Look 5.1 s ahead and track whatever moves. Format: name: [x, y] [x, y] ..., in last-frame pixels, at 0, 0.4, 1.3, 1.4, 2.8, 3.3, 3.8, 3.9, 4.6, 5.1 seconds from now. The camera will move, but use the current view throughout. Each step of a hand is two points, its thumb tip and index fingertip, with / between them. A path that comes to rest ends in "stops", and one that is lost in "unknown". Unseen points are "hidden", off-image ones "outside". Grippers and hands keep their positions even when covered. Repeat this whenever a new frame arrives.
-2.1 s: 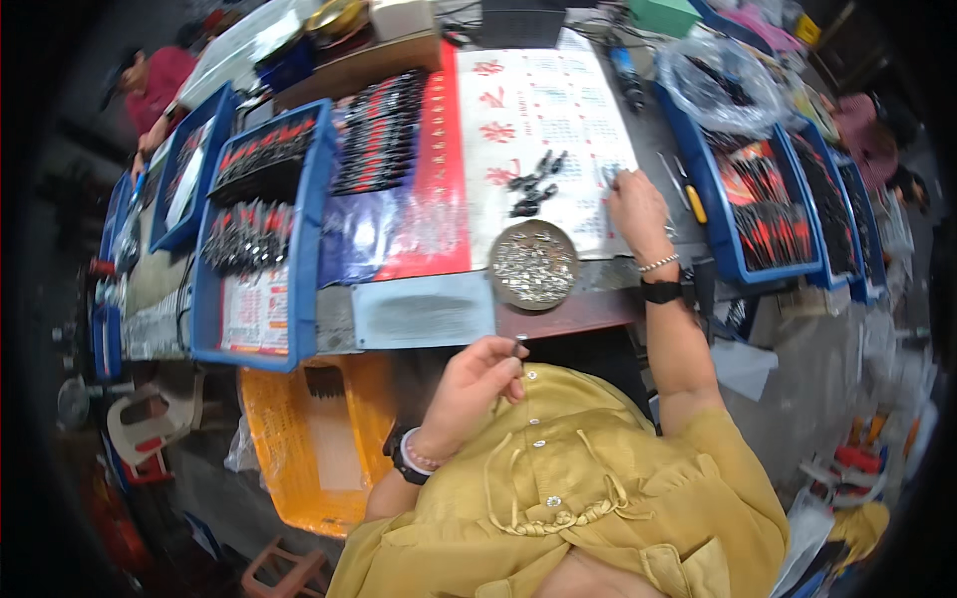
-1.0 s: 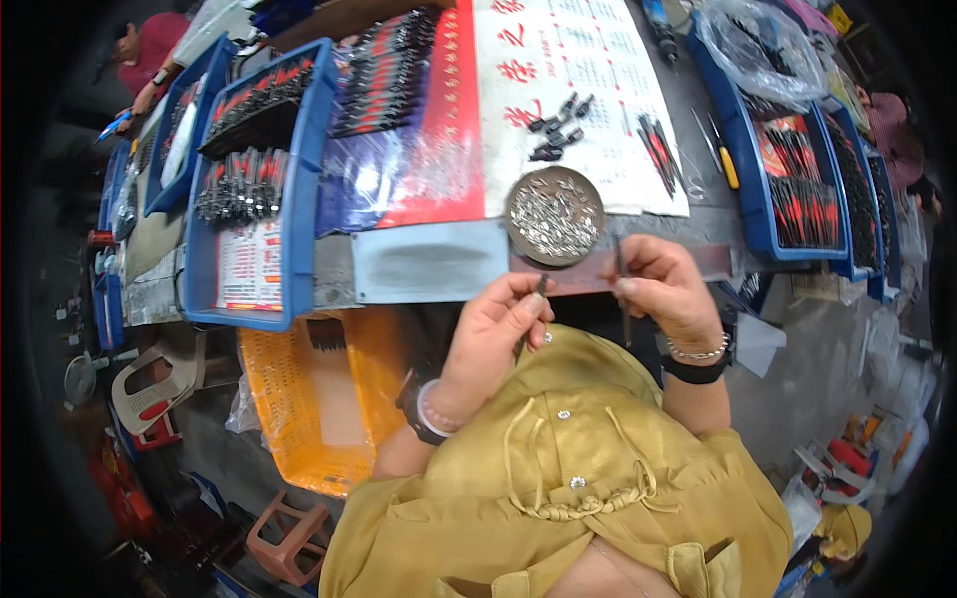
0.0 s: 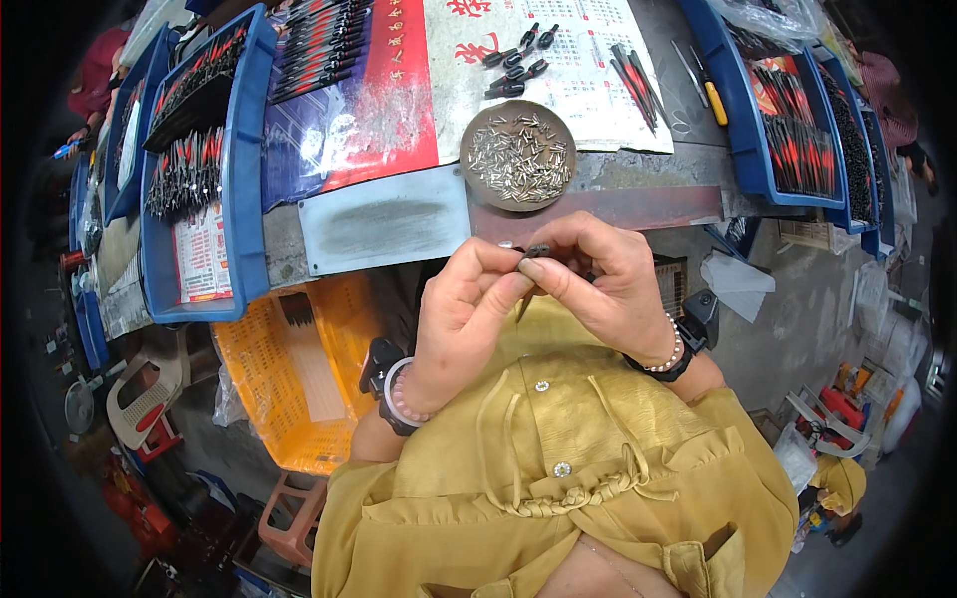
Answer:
dark metal compass leg: [525, 293] [528, 266] [524, 283] [523, 281] [519, 309] [526, 321] [530, 308] [530, 307] [529, 301] [531, 284]
compass leg with red insert: [538, 263] [539, 262] [533, 278] [532, 277] [527, 307] [534, 316] [538, 305] [538, 303] [537, 298] [538, 281]
left hand: [517, 280]/[523, 268] [520, 281]/[525, 272] [534, 230]/[531, 248] [531, 229]/[532, 248] [533, 272]/[531, 275] [534, 275]/[529, 285] [537, 269]/[531, 290] [536, 267]/[532, 285] [532, 260]/[538, 272] [535, 243]/[534, 261]
right hand: [538, 264]/[541, 252] [537, 266]/[542, 258] [528, 206]/[540, 225] [527, 207]/[539, 225] [536, 252]/[532, 252] [530, 250]/[541, 263] [524, 234]/[537, 250] [524, 232]/[539, 249] [520, 223]/[539, 242] [524, 209]/[528, 224]

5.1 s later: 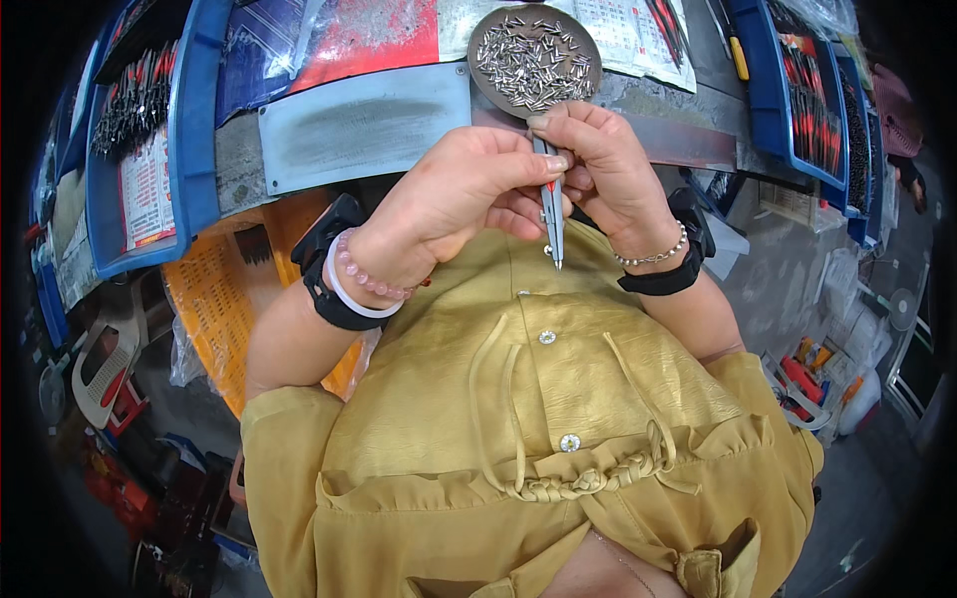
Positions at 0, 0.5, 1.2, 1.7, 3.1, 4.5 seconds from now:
left hand: [558, 156]/[553, 178] [562, 154]/[552, 179] [558, 149]/[543, 179] [565, 153]/[550, 173] [472, 114]/[510, 143] [528, 147]/[567, 184]
right hand: [544, 117]/[547, 135] [547, 115]/[555, 132] [541, 110]/[544, 130] [550, 105]/[552, 124] [573, 6]/outside [585, 68]/[584, 101]

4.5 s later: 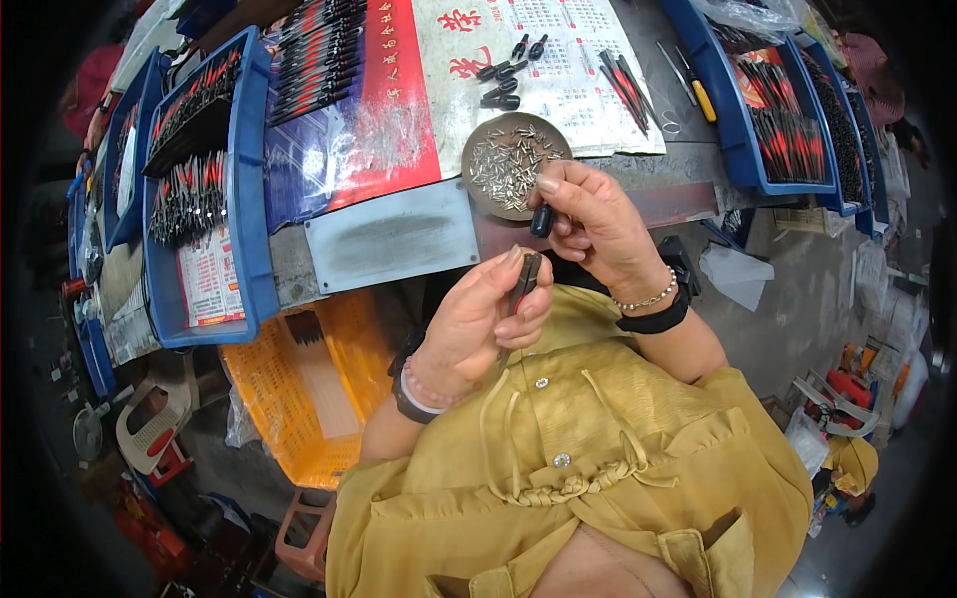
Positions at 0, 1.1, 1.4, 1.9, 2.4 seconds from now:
dark metal compass leg: [516, 299] [517, 311] [529, 274] [527, 291] [525, 305]
compass leg with red insert: [526, 296] [527, 308] [536, 269] [535, 285] [534, 299]
black plastic compass cap: [543, 220] [541, 262] [544, 257] [544, 257] [526, 243]
left hand: [509, 253]/[543, 275] [520, 258]/[551, 275] [527, 285]/[541, 270] [537, 282]/[551, 278] [503, 244]/[545, 258]
right hand: [544, 179]/[548, 205] [541, 274]/[539, 275] [542, 269]/[542, 268] [543, 264]/[545, 267] [531, 237]/[540, 248]

